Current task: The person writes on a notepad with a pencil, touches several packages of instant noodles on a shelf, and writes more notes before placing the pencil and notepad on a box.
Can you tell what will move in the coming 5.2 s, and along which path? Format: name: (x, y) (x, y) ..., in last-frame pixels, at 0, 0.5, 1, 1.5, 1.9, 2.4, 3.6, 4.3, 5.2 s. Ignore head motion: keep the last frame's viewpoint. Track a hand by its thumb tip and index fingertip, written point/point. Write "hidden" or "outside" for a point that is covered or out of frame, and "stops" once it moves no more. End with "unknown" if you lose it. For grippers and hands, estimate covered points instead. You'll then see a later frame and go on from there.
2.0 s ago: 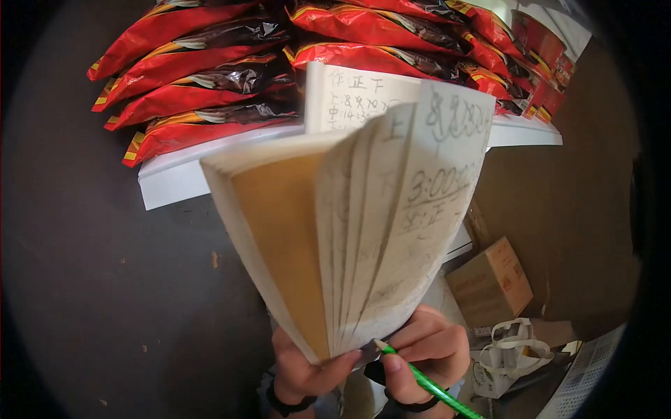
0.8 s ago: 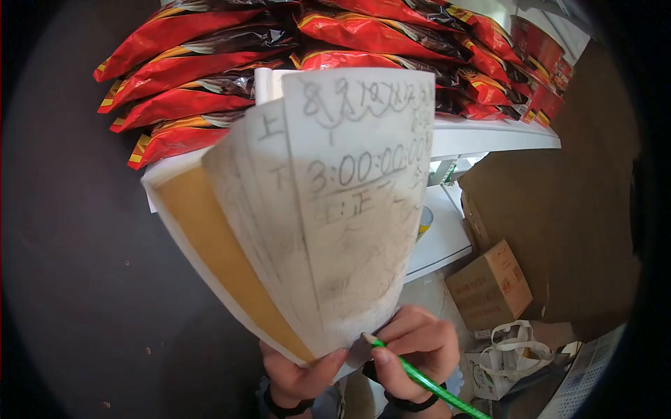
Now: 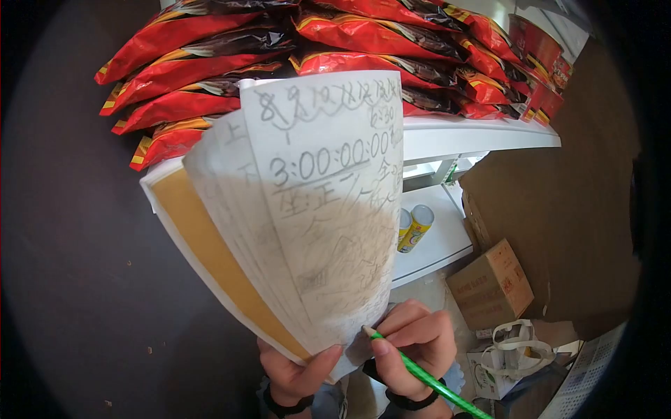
notepad with pencil writing: (294, 222) (271, 237) (254, 245) (248, 248) (296, 243) (299, 244) (294, 242) (278, 242) (275, 242)
green pencil: (426, 378) (412, 384) (417, 389) (422, 387) (429, 389) (437, 379) (416, 384) (424, 383) (429, 375)
left hand: (333, 348)/(315, 316) (322, 354)/(291, 315) (316, 359)/(261, 306) (318, 363)/(261, 307) (334, 357)/(302, 307) (336, 358)/(308, 311) (326, 357)/(294, 305) (319, 355)/(288, 302) unknown
right hand: (376, 339)/(400, 337) (357, 351)/(376, 352) (359, 358)/(381, 355) (359, 358)/(380, 354) (381, 359)/(402, 342) (383, 351)/(397, 337) (366, 364)/(378, 352) (366, 349)/(374, 344) (380, 344)/(389, 331)

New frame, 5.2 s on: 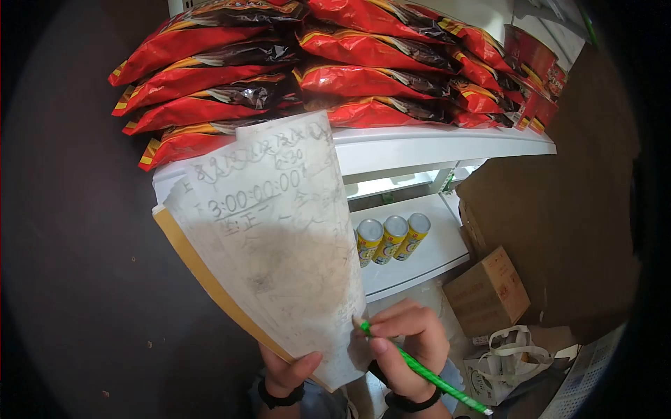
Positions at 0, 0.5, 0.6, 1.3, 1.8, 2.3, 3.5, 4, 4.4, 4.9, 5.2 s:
green pencil: (421, 370) (424, 375) (418, 377) (424, 367) (420, 365) (425, 367) (430, 375) (422, 369) (426, 370) (432, 373) (435, 368)
right hand: (374, 339)/(382, 327) (372, 345)/(381, 335) (368, 350)/(376, 340) (376, 337)/(382, 327) (375, 335)/(381, 327) (381, 333)/(388, 324) (373, 346)/(377, 337) (375, 337)/(380, 328) (376, 336)/(381, 331) (378, 340)/(383, 333) (399, 328)/(406, 321)

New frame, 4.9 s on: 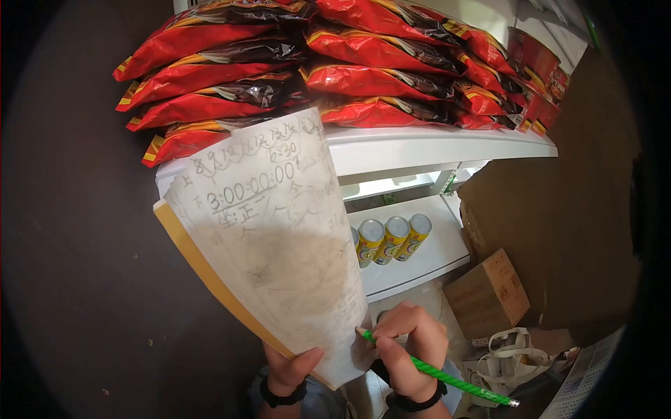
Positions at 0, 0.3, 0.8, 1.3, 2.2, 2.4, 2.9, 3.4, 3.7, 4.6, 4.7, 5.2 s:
notepad with pencil writing: (273, 241) (284, 246) (255, 258) (275, 262) (304, 263) (303, 263) (302, 263) (301, 262) stops
green pencil: (435, 373) (439, 368) (455, 373) (431, 393) (441, 390) (444, 391) (445, 391) (446, 382) (451, 383) (440, 394) (444, 390) (448, 387)
left hand: (315, 351)/(286, 301) (314, 351)/(292, 302) (232, 367)/(276, 303) (255, 370)/(293, 306) (287, 370)/(303, 319) (282, 371)/(302, 320) (280, 368)/(304, 321) (280, 369)/(301, 316) (279, 372)/(301, 314) (271, 374)/(309, 315) (270, 367)/(297, 313) (258, 365)/(291, 310)
right hand: (382, 340)/(387, 333) (403, 327)/(409, 321) (423, 334)/(428, 327) (378, 381)/(401, 361) (391, 374)/(409, 358) (392, 371)/(409, 358) (390, 374)/(404, 363) (407, 351)/(417, 339) (407, 355)/(417, 343) (395, 372)/(410, 359) (386, 374)/(402, 365) (398, 365)/(407, 355)

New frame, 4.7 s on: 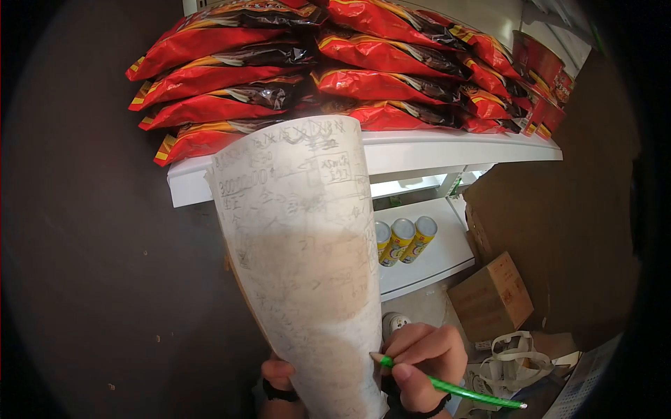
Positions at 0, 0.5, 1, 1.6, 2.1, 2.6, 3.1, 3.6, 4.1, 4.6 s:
notepad with pencil writing: (304, 260) (304, 260) (305, 261) (302, 261) (300, 260) (299, 260) (320, 265) (307, 263) stops
green pencil: (447, 387) (451, 384) (449, 384) (446, 388) (451, 387) (457, 390) (440, 388) (429, 378) (442, 383) (447, 385)
left hand: (276, 364)/(304, 311) (264, 361)/(298, 308) (284, 368)/(306, 315) (289, 366)/(306, 313) (267, 363)/(301, 310) (260, 366)/(298, 312) (297, 375)/(313, 315) (294, 370)/(311, 317) (283, 367)/(304, 316) unknown
right hand: (391, 370)/(407, 361) (403, 361)/(411, 351) (398, 366)/(409, 354) (398, 365)/(409, 354) (399, 364)/(408, 355) (396, 369)/(409, 360) (395, 369)/(417, 351) (389, 358)/(411, 345) (398, 358)/(416, 343) (399, 361)/(415, 346)

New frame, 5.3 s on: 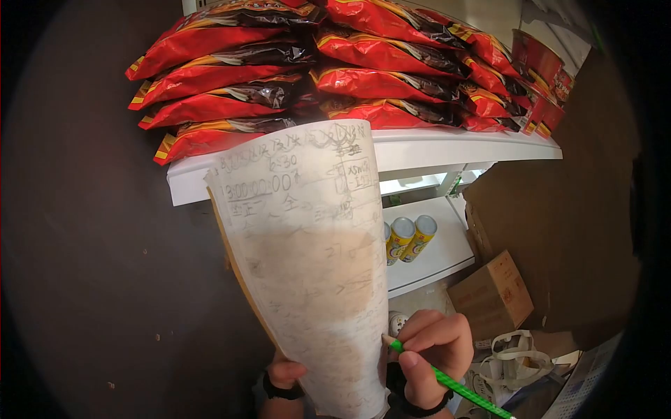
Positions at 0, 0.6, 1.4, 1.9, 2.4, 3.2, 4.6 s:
notepad with pencil writing: (309, 262) (312, 262) (315, 262) (316, 262) (339, 273) stops
green pencil: (448, 381) (436, 385) (448, 381) (449, 380) (433, 378) (431, 378) (430, 385)
left hand: (291, 364)/(309, 314) (299, 366)/(312, 312) (302, 366)/(312, 309) (302, 366)/(314, 310) (313, 368)/(321, 314) stops
right hand: (404, 352)/(419, 340) (387, 360)/(410, 348) (405, 351)/(417, 344) (407, 348)/(421, 338) (399, 355)/(422, 343) (394, 357)/(413, 345) (386, 362)/(406, 353)

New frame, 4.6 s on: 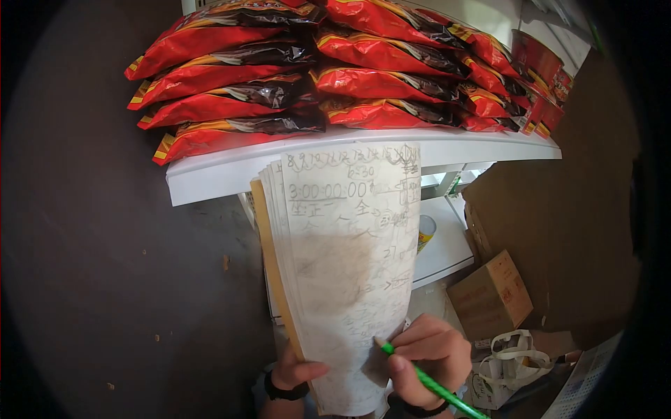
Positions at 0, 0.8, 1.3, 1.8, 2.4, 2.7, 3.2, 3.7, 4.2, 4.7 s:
green pencil: (431, 384) (437, 376) (423, 386) (437, 371) (448, 379) (439, 382) (447, 374) (456, 375) (443, 364) (466, 385)
right hand: (387, 362)/(407, 353) (403, 351)/(422, 343) (384, 363)/(405, 355) (405, 346)/(424, 336) (410, 349)/(427, 342) (399, 359)/(418, 347) (417, 342)/(429, 335) (422, 342)/(433, 332) (417, 331)/(432, 326) (395, 374)/(408, 366)

